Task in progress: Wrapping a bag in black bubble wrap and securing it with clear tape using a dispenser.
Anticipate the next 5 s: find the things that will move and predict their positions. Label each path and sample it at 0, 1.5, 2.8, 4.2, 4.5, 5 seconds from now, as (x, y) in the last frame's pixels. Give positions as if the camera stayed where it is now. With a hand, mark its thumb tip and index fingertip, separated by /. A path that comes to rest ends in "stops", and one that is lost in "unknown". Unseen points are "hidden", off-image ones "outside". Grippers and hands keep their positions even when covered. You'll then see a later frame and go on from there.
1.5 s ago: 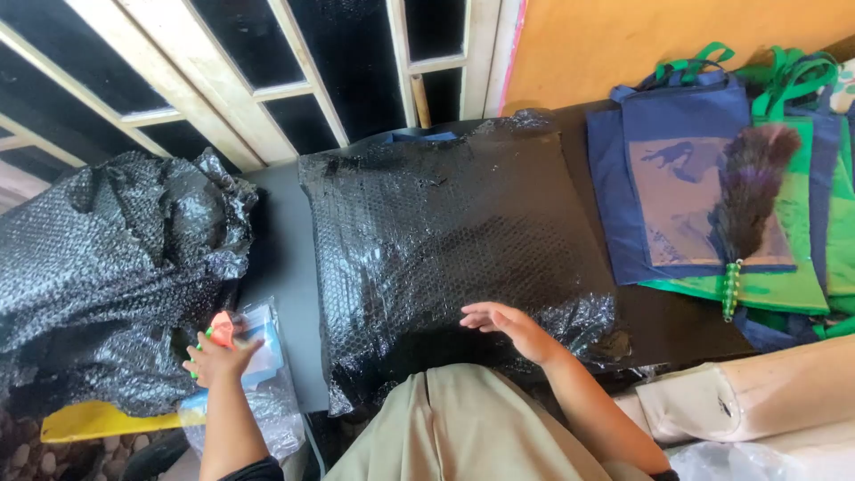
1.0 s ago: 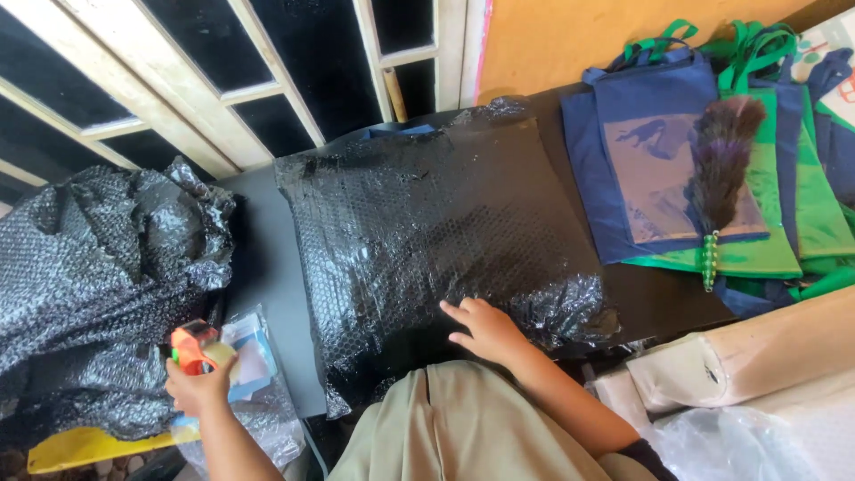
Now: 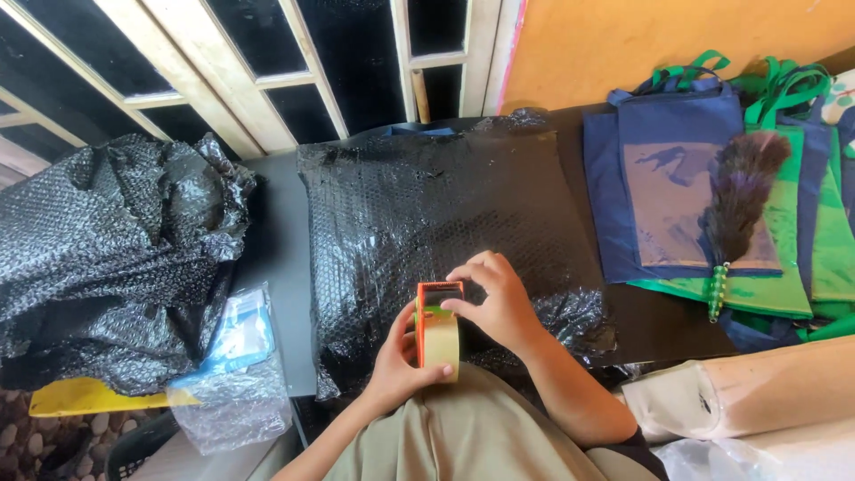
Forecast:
orange tape dispenser with tape roll: (438, 333) (447, 335) (453, 331) (459, 337) (453, 337) (458, 346)
left hand: (450, 368)/(420, 301) (449, 363)/(436, 334) (443, 357)/(432, 364) (454, 366)/(431, 371) (445, 363)/(432, 367) (442, 362)/(427, 372)
right hand: (443, 303)/(450, 281) (471, 297)/(471, 295) (498, 313)/(490, 315) (502, 326)/(502, 337) (476, 325)/(496, 333) (497, 327)/(532, 335)

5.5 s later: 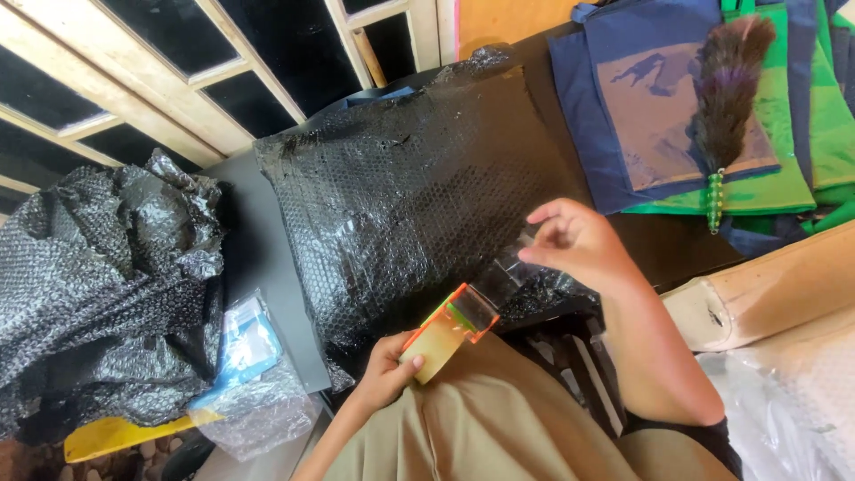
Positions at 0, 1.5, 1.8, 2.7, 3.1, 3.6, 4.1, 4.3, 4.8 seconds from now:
orange tape dispenser with tape roll: (448, 333) (248, 351) (250, 362) stops
piece of clear tape: (508, 270) (367, 249) (353, 178) (306, 192) (303, 204) (311, 212) (310, 218) (310, 221) (302, 221)
left hand: (422, 356)/(434, 347) (278, 362)/(262, 374) (301, 295)/(287, 275) (344, 240)/(333, 250) (347, 238)/(319, 206) (346, 236)/(332, 211) (343, 238)/(332, 213) (345, 238)/(335, 216) (341, 234)/(330, 211)
right hand: (522, 256)/(528, 226) (405, 258)/(419, 222) (388, 177)/(400, 162) (341, 202)/(350, 196) (343, 203)/(351, 200) (344, 211)/(352, 206) (350, 221)/(358, 216) (351, 224)/(359, 204) (336, 264)/(348, 217)

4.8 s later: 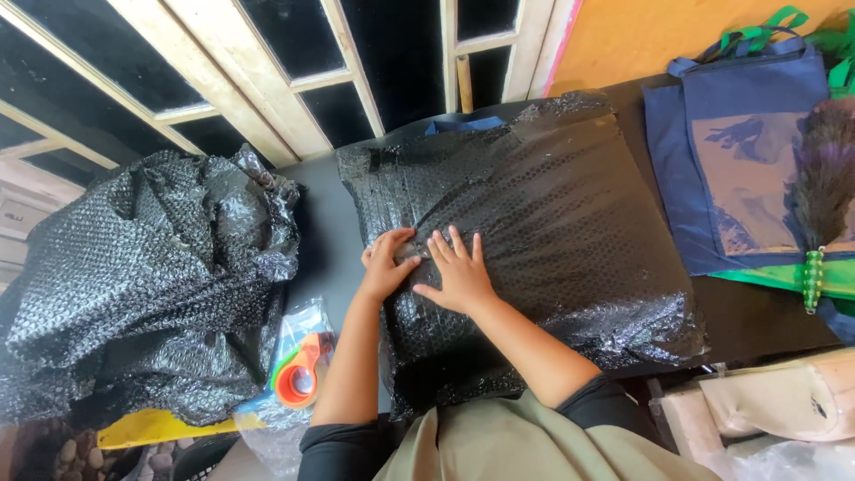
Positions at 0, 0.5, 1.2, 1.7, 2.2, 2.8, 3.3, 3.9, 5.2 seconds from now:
bag wrapped in black bubble wrap: (518, 247) (518, 247) (518, 247) (518, 247) (518, 247) (518, 247) (505, 243) (501, 216) (495, 220)
piece of clear tape: (417, 249) (415, 251) (414, 251) (407, 252) (419, 242) (434, 231) stops
left hand: (419, 258)/(410, 233) (407, 251)/(391, 246) (390, 248)/(390, 245) (392, 253)/(385, 250) (416, 270)/(407, 248) (414, 350)/(375, 310) (404, 358)/(375, 332) (405, 327)/(369, 323) (328, 373)/(263, 360)
right hand: (416, 289)/(431, 242) (412, 298)/(431, 242) (416, 301)/(426, 240) (414, 298)/(411, 247) (410, 300)/(413, 246) (454, 349)/(449, 302) (662, 301)/(686, 262) (641, 266)/(663, 231) (622, 303)/(611, 285)

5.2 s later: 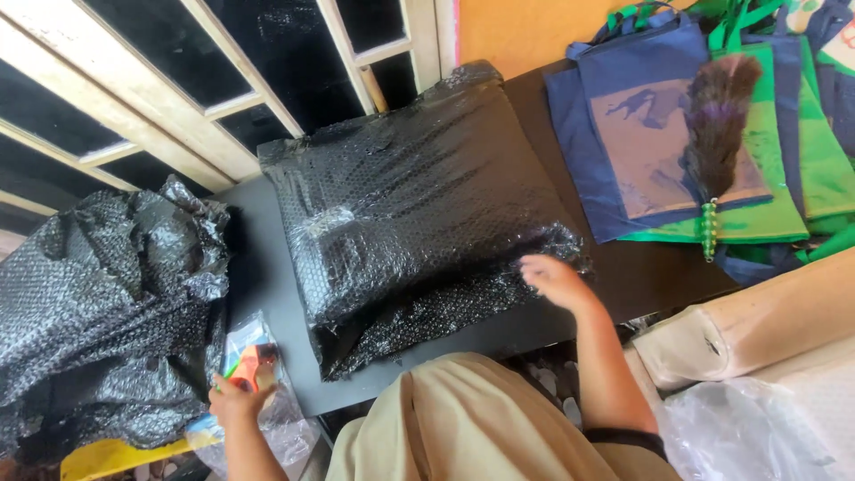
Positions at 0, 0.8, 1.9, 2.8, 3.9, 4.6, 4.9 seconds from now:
orange tape dispenser with tape roll: (250, 370) (419, 326) (468, 302) (424, 355) (439, 400) (488, 384) (490, 365)
piece of clear tape: hidden hidden hidden hidden (465, 342) (521, 356) (573, 346)
left hand: (276, 382)/(212, 378) (433, 356)/(404, 300) (477, 316)/(464, 306) (437, 381)/(426, 352) (445, 445)/(425, 428) (500, 425)/(478, 389) (496, 403)/(475, 394)
right hand: (527, 275)/(521, 260) (445, 289)/(453, 271) (476, 272)/(491, 280) (431, 328)/(442, 331) (470, 321)/(483, 324) (519, 341)/(533, 351) (578, 339)/(582, 340)

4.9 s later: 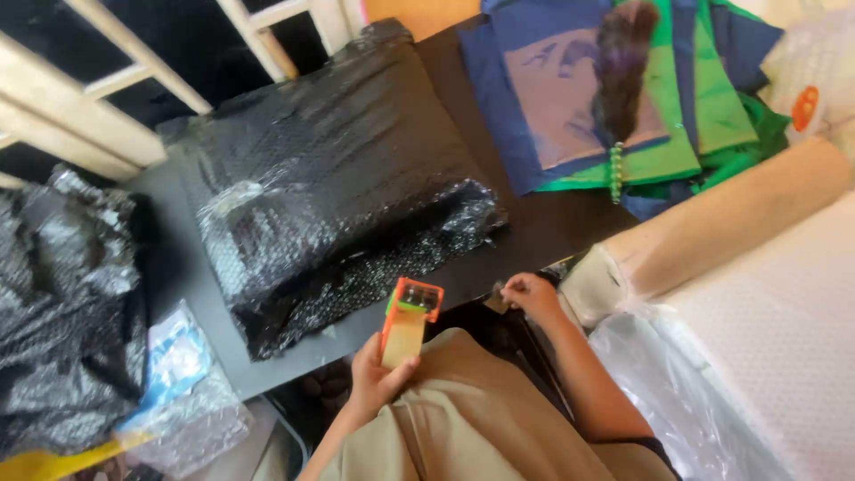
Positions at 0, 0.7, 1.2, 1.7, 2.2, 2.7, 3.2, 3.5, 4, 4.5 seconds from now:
orange tape dispenser with tape roll: (407, 322) (402, 317) (397, 311) (386, 310) (377, 313) (384, 313) (390, 323) (396, 324) stops
piece of clear tape: (497, 298) (524, 292) (518, 288) (518, 288) (518, 288) (518, 288) (518, 288) hidden hidden hidden
left hand: (415, 357)/(397, 352) (408, 351)/(383, 353) (403, 345)/(385, 340) (402, 346)/(385, 304) (397, 347)/(374, 328) (405, 344)/(372, 341) (409, 361)/(382, 344) (412, 363)/(399, 327) (399, 360)/(397, 345) (401, 354)/(389, 351)
right hand: (503, 290)/(506, 291) (512, 282)/(519, 281) (505, 258)/(526, 249) (398, 287)/(403, 267) (395, 287)/(404, 292) (408, 293)/(416, 303) (409, 303)/(424, 305) (419, 306)/(438, 306) (449, 265)/(468, 266) (447, 266)/(452, 262)

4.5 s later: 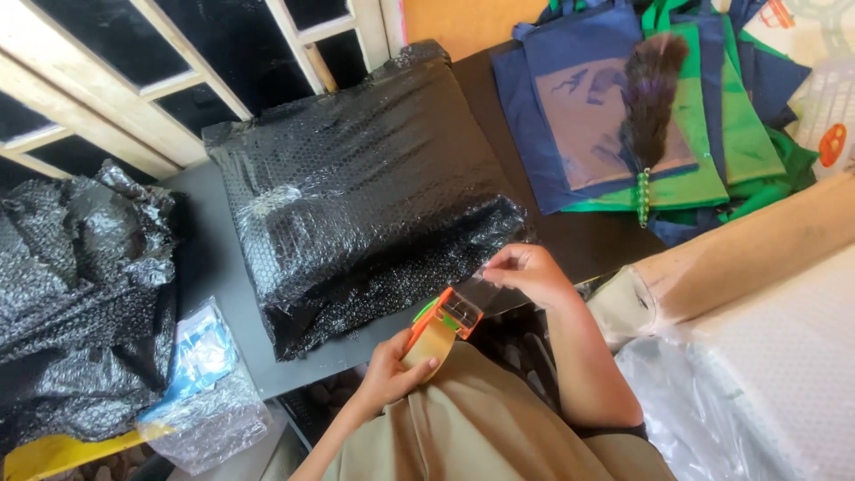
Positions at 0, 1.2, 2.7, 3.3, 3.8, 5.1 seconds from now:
orange tape dispenser with tape roll: (437, 333) (445, 334) (436, 323) (432, 324) (429, 318) (438, 325)
piece of clear tape: (477, 290) (484, 318) (522, 313) (521, 308) (554, 296) hidden
left hand: (436, 359)/(423, 356) (458, 375)/(419, 363) (444, 358)/(410, 352) (438, 358)/(416, 346) (446, 358)/(419, 332) (444, 358)/(426, 349)
right hand: (484, 274)/(489, 271) (474, 297)/(480, 295) (520, 301)/(513, 303) (518, 299)/(521, 281) (462, 302)/(470, 277) (466, 310)/(481, 314)

